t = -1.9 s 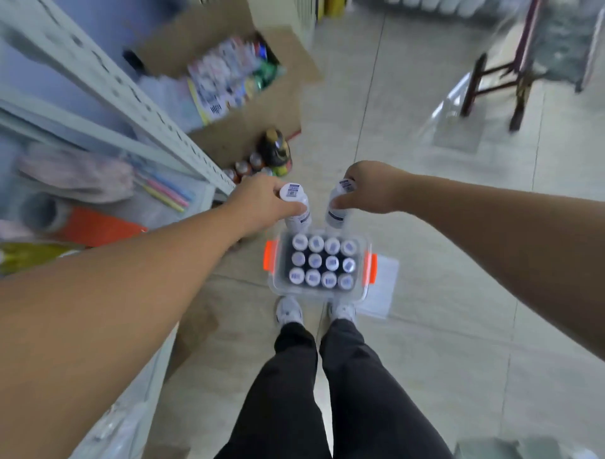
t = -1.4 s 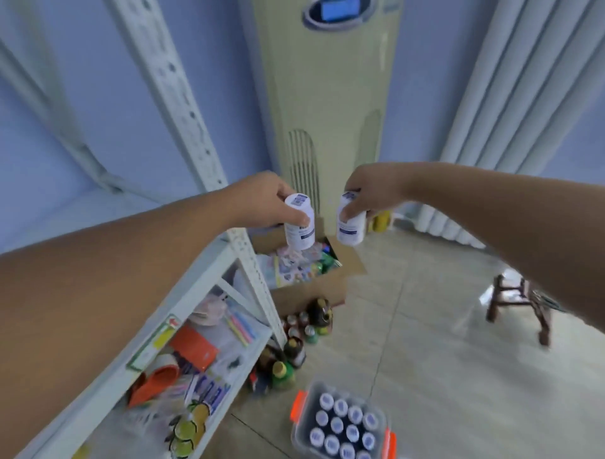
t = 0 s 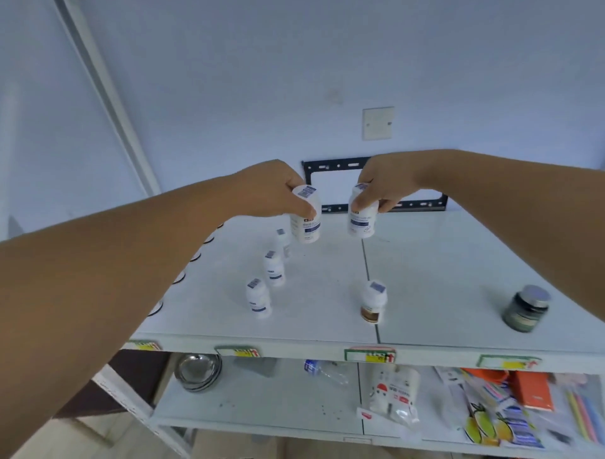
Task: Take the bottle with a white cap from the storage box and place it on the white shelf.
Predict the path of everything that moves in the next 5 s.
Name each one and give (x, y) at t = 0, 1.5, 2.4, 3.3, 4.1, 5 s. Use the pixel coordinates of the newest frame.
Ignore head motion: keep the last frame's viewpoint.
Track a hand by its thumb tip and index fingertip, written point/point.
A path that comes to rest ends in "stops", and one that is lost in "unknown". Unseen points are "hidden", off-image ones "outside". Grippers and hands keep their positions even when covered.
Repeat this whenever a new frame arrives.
white bottle with blue label: (305, 214) (283, 219) (288, 222) hidden hidden hidden
white bottle with blue label: (362, 212) (291, 208) (289, 203) hidden hidden hidden
left hand: (314, 212)/(307, 209) (289, 225)/(281, 224) (289, 208)/(283, 198) (505, 263)/(512, 244) outside outside
right hand: (355, 210)/(364, 205) (291, 213)/(298, 209) (310, 200)/(316, 192) (551, 286)/(569, 273) outside outside

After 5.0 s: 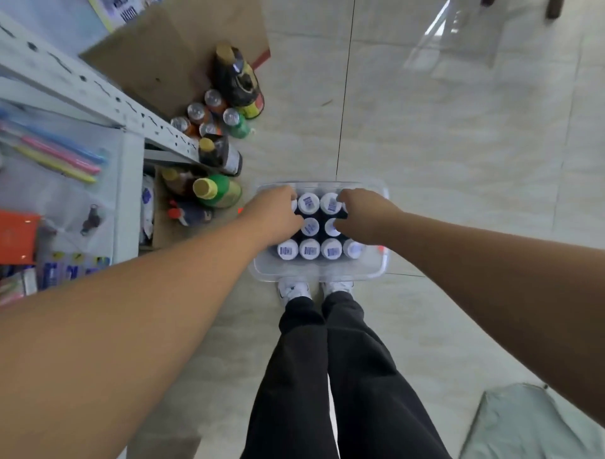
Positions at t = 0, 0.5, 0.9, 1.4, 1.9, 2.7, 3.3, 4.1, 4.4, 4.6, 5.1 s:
left hand: (296, 219)/(291, 208) (288, 214)/(284, 198) (283, 209)/(282, 189) (287, 210)/(289, 184) unknown
right hand: (338, 221)/(342, 207) (320, 216)/(318, 200) (307, 209)/(309, 205) (313, 209)/(318, 200) unknown

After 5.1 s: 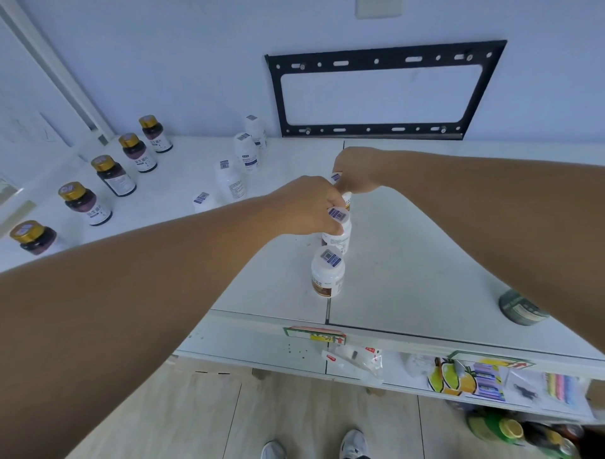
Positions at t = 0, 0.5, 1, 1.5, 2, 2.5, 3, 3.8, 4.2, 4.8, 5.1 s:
left hand: (340, 229)/(347, 210) (341, 194)/(329, 195) (572, 230)/(573, 203) outside outside outside outside outside outside unknown
right hand: (336, 192)/(355, 184) (332, 176)/(355, 169) outside outside outside outside outside outside outside unknown

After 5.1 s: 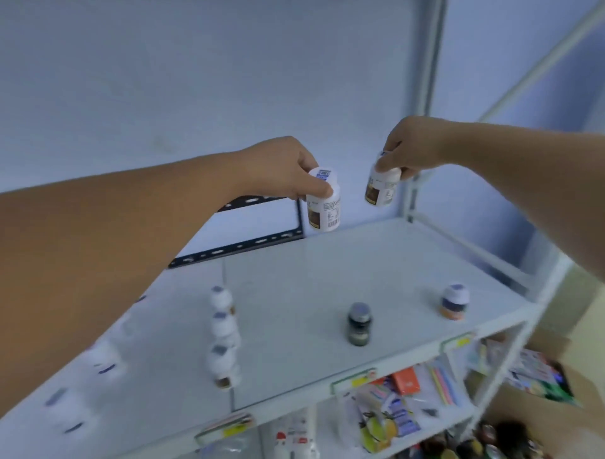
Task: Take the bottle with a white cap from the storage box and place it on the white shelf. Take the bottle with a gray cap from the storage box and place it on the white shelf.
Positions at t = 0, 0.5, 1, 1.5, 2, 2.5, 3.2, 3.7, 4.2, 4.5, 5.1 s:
white bottle with brown label: (323, 200) (188, 233) (213, 277) (214, 283) stops
white bottle with brown label: (382, 183) (229, 207) (219, 258) (224, 267) stops
left hand: (330, 190)/(321, 193) (187, 229)/(175, 234) (214, 277)/(210, 277) (206, 264)/(191, 271) (242, 251)/(243, 242) (462, 277)/(459, 261) outside outside outside outside outside
right hand: (384, 167)/(400, 174) (217, 196)/(233, 200) (212, 253)/(223, 249) (213, 253)/(228, 248) (279, 239)/(300, 234) (503, 294)/(517, 292) outside outside outside outside outside

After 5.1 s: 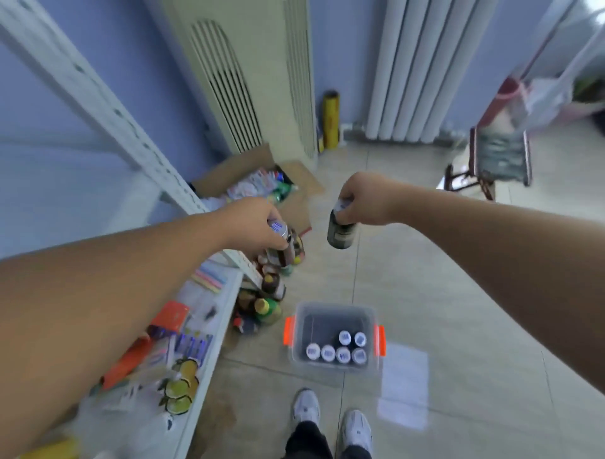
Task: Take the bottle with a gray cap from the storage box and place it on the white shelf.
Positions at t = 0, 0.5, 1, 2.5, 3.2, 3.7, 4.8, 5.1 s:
dark bottle with gray cap: (279, 243) outside hidden outside stops
dark bottle with gray cap: (342, 225) (48, 56) outside outside stops
dark bottle with gray cap: (345, 338) (345, 338) (345, 338) (345, 338) (345, 338) (345, 338) (348, 334) (339, 327)
dark bottle with gray cap: (360, 340) (360, 340) (360, 340) (360, 340) (360, 340) (360, 340) (351, 331) (348, 328)
left hand: (286, 245)/(271, 243) outside unknown
right hand: (338, 217)/(358, 216) outside/(53, 12) unknown

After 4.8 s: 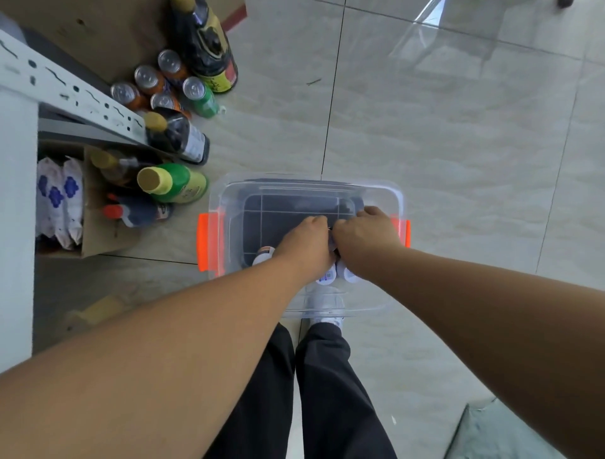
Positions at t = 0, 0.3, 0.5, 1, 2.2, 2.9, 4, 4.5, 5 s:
dark bottle with gray cap: (330, 237) (318, 233) (315, 224) hidden hidden hidden hidden hidden hidden
dark bottle with gray cap: (340, 237) (336, 233) (346, 222) hidden hidden hidden hidden hidden hidden
left hand: (334, 242)/(327, 231) (328, 246)/(321, 233) (320, 241)/(310, 239) unknown
right hand: (346, 243)/(347, 244) (335, 237)/(338, 226) (334, 231)/(343, 198) unknown

